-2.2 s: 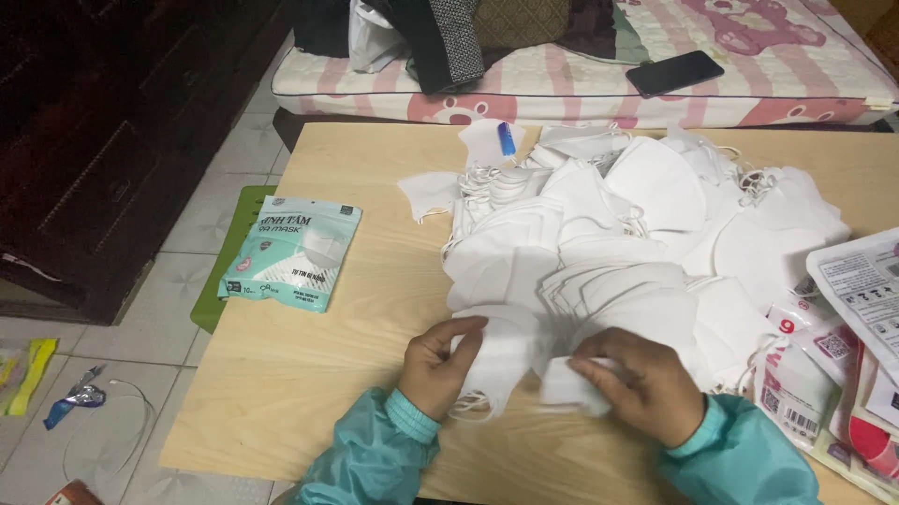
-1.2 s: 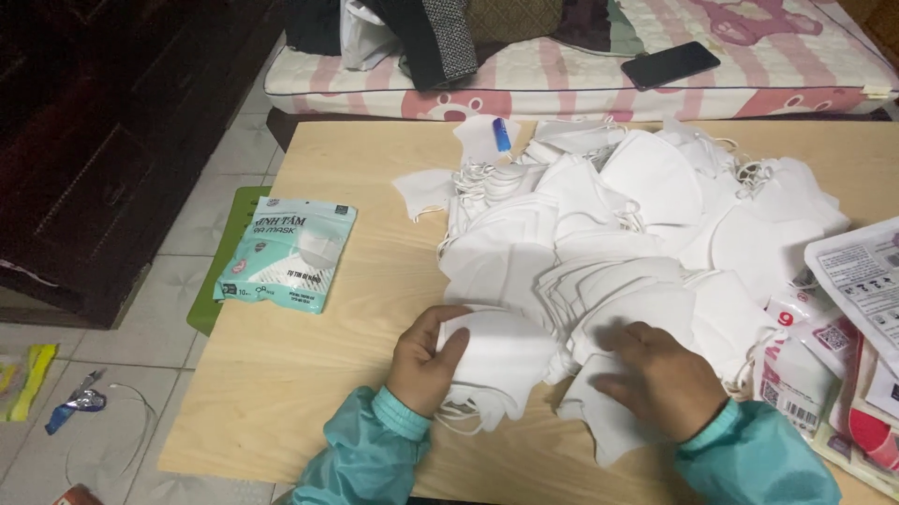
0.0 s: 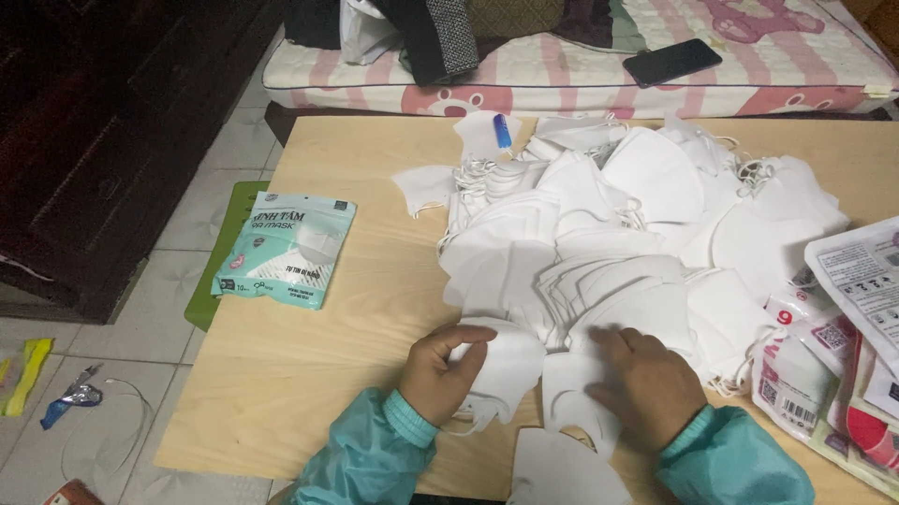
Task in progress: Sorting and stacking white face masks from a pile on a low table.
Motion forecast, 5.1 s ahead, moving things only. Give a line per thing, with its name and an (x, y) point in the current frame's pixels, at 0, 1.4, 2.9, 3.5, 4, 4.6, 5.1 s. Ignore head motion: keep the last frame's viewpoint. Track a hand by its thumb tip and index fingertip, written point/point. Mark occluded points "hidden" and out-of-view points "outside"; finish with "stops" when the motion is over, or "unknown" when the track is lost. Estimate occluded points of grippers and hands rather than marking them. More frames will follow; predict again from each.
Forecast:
stack of white face masks: (503, 366) (448, 322) (444, 315) (440, 347) (394, 290) (396, 283) (499, 369)
white face mask: hidden hidden (511, 236) (445, 332) hidden hidden hidden
white face mask: hidden hidden hidden (483, 243) (473, 247) (498, 259) (523, 363)
left hand: (480, 350)/(491, 339) (420, 308)/(420, 293) (396, 293)/(413, 280) (435, 307)/(437, 290) (357, 275)/(355, 264) (351, 277)/(344, 247) (470, 329)/(485, 316)
right hand: (597, 393)/(594, 333) (555, 454)/(543, 415) (542, 213)/(541, 204) (437, 304)/(429, 300) (488, 291)/(464, 268) (542, 253)/(534, 234) (570, 341)/(563, 323)

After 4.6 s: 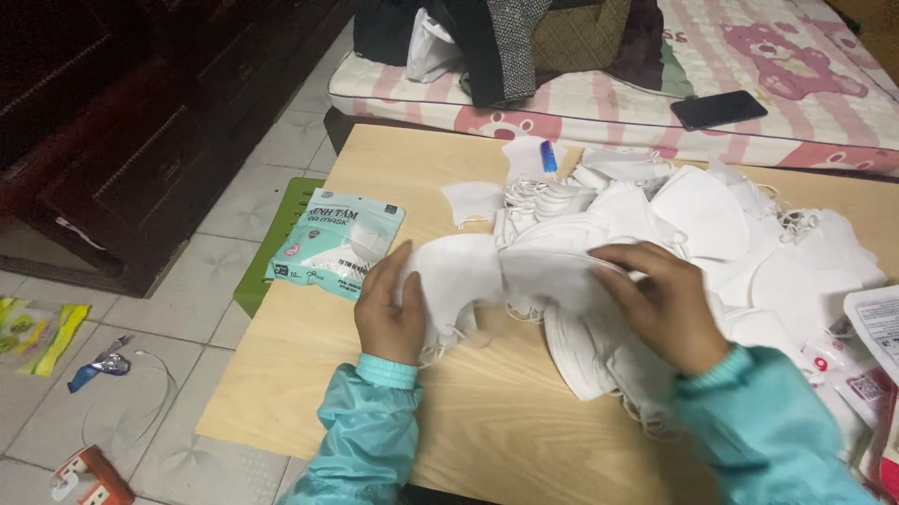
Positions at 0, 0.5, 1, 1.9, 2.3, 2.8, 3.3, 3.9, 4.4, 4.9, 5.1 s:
stack of white face masks: (452, 288) (540, 381) (545, 373) (545, 374) (537, 372) (537, 370) (532, 362) (544, 375) (539, 368) (538, 371) (557, 384)
white face mask: (556, 275) (567, 377) (552, 370) hidden hidden hidden hidden hidden hidden hidden hidden
white face mask: hidden hidden (681, 341) (590, 366) (547, 366) hidden hidden hidden hidden hidden hidden
white face mask: hidden hidden hidden hidden hidden (663, 355) (632, 359) (549, 373) hidden hidden hidden
white face mask: hidden hidden hidden hidden hidden hidden hidden (655, 363) (660, 358) (584, 380) (562, 382)
left hand: (411, 277)/(410, 249) (517, 339)/(531, 329) (518, 343)/(522, 337) (503, 328)/(513, 330) (505, 341)/(506, 331) (502, 343)/(505, 314) (509, 338)/(516, 332) (513, 346)/(517, 339) (511, 343)/(512, 337) (513, 340)/(522, 335) (529, 351)/(537, 346)
right hand: (597, 274)/(591, 255) (611, 363)/(604, 344) (601, 370)/(599, 350) (653, 351)/(649, 338) (654, 358)/(653, 337) (677, 353)/(706, 313) (678, 351)/(678, 339) (658, 362)/(668, 309) (694, 339)/(700, 323) (625, 358)/(624, 350) (599, 361)/(599, 357)

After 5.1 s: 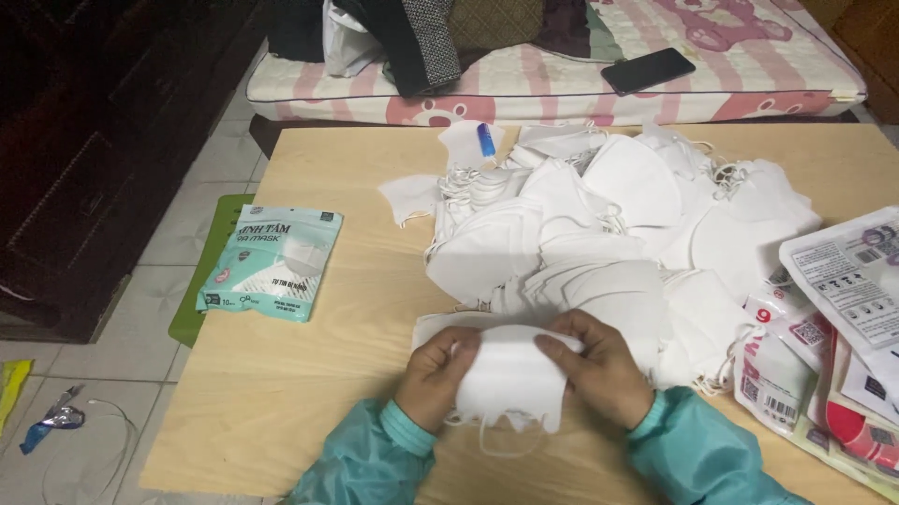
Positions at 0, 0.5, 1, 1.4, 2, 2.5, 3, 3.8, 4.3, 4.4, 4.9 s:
stack of white face masks: (506, 376) (495, 361) (492, 362) (489, 362) (503, 371) (508, 375) (487, 365) (492, 365) (501, 378) (500, 372) (476, 362)
white face mask: hidden (602, 338) (604, 328) (594, 344) (523, 357) (514, 369) hidden hidden hidden hidden hidden
white face mask: hidden hidden hidden hidden hidden hidden (609, 305) (579, 328) (508, 372) hidden hidden
left hand: (473, 348)/(483, 340) (459, 342)/(462, 328) (456, 344)/(457, 316) (450, 346)/(461, 336) (462, 342)/(473, 343) (465, 342)/(473, 347) (460, 337)/(452, 312) (465, 341)/(470, 334) (472, 352)/(478, 343) (463, 345)/(470, 338) (435, 322)/(442, 320)
right hand: (545, 347)/(546, 343) (618, 342)/(631, 282) (646, 311)/(649, 296) (633, 314)/(630, 298) (573, 329)/(567, 317) (565, 344)/(559, 332) (595, 337)/(610, 293) (574, 357)/(570, 337) (535, 369)/(529, 354) (570, 336)/(573, 308) (617, 309)/(623, 296)

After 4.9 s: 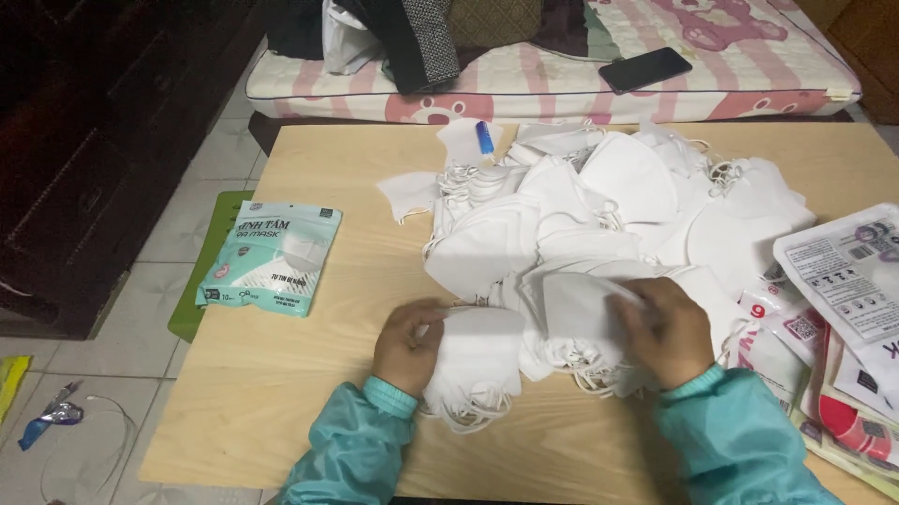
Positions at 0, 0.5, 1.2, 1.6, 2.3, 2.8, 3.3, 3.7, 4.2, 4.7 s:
stack of white face masks: (475, 358) (496, 368) (405, 289) (405, 297) (472, 331) (477, 341) (494, 355) (486, 353) (486, 355) (506, 383)
white face mask: (582, 314) (523, 368) hidden hidden hidden hidden hidden hidden hidden hidden
bunch of white face masks: hidden hidden (453, 360) (440, 382) (604, 302) stops
white face mask: hidden hidden hidden hidden hidden (599, 295) (500, 350) hidden hidden hidden
white face mask: hidden hidden hidden hidden hidden hidden hidden (607, 291) (609, 306) (511, 380)
left hand: (435, 317)/(442, 315) (457, 333)/(470, 328) (352, 293)/(356, 269) (351, 293)/(361, 275) (435, 320)/(443, 301) (445, 328)/(454, 314) (451, 336)/(456, 325) (441, 336)/(447, 317) (445, 338)/(462, 327) (474, 353)/(477, 347)
right hand: (615, 306)/(621, 293) (550, 348)/(542, 336) (482, 355)/(502, 308) (451, 382)/(464, 311) (628, 311)/(656, 254) (650, 294)/(650, 283) (582, 341)/(577, 309) (622, 316)/(661, 260) (660, 294)/(666, 277) (566, 354)/(554, 326)

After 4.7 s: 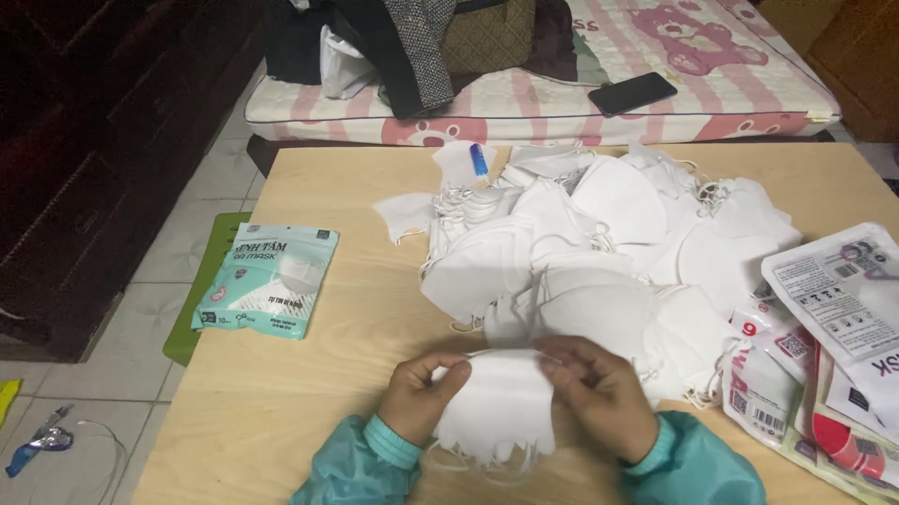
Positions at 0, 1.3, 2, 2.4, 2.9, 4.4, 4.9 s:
stack of white face masks: (496, 401) (496, 405) (489, 395) (483, 381) (491, 414) (487, 398) (488, 398)
white face mask: hidden hidden (580, 321) (589, 343) (494, 407) hidden hidden
right hand: (554, 372)/(542, 344) (530, 393)/(533, 368) (598, 332)/(613, 289) (618, 337)/(618, 318) (530, 378)/(523, 357) (606, 316)/(626, 270) (609, 307)/(618, 279)

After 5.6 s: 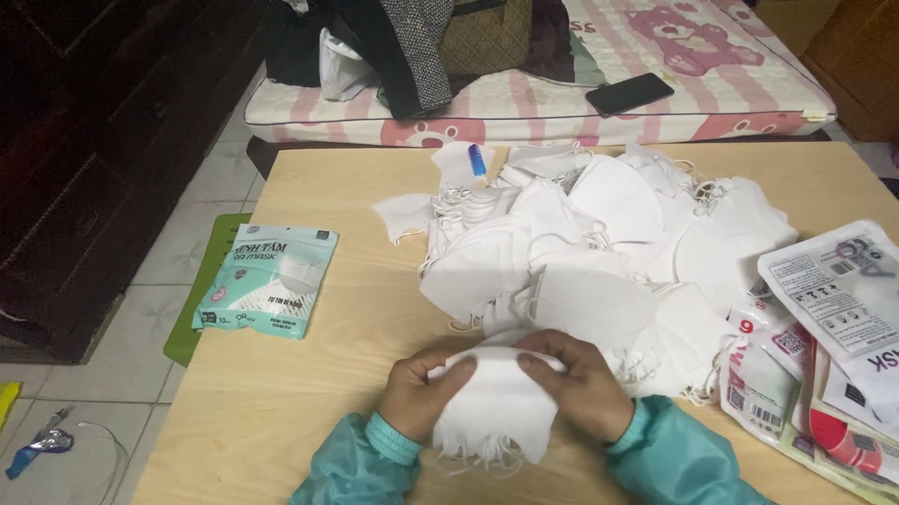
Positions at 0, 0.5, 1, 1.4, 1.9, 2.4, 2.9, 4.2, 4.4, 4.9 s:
stack of white face masks: (494, 403) (492, 398) (485, 393) (490, 397) (482, 381) (478, 378) (490, 391) stops
white face mask: hidden (581, 307) (565, 327) (496, 383) hidden hidden hidden hidden hidden hidden
white face mask: hidden hidden hidden hidden (578, 312) (580, 320) (509, 387) hidden hidden hidden
white face mask: hidden hidden hidden hidden hidden hidden (592, 307) (506, 392) (489, 395) hidden
left hand: (462, 371)/(463, 365) (462, 372)/(461, 364) (457, 368)/(461, 360) (460, 370)/(463, 362) (447, 363)/(447, 346) (437, 365)/(437, 322) (459, 367)/(466, 353) (462, 365)/(467, 358) (462, 369)/(466, 357) (454, 366)/(456, 353)
right hand: (528, 363)/(518, 354) (601, 324)/(619, 289) (598, 322)/(598, 306) (526, 366)/(520, 354) (590, 319)/(615, 276) (609, 314)/(615, 297) (530, 366)/(527, 354) (530, 366)/(527, 357) (524, 366)/(515, 352) (589, 333)/(609, 289)

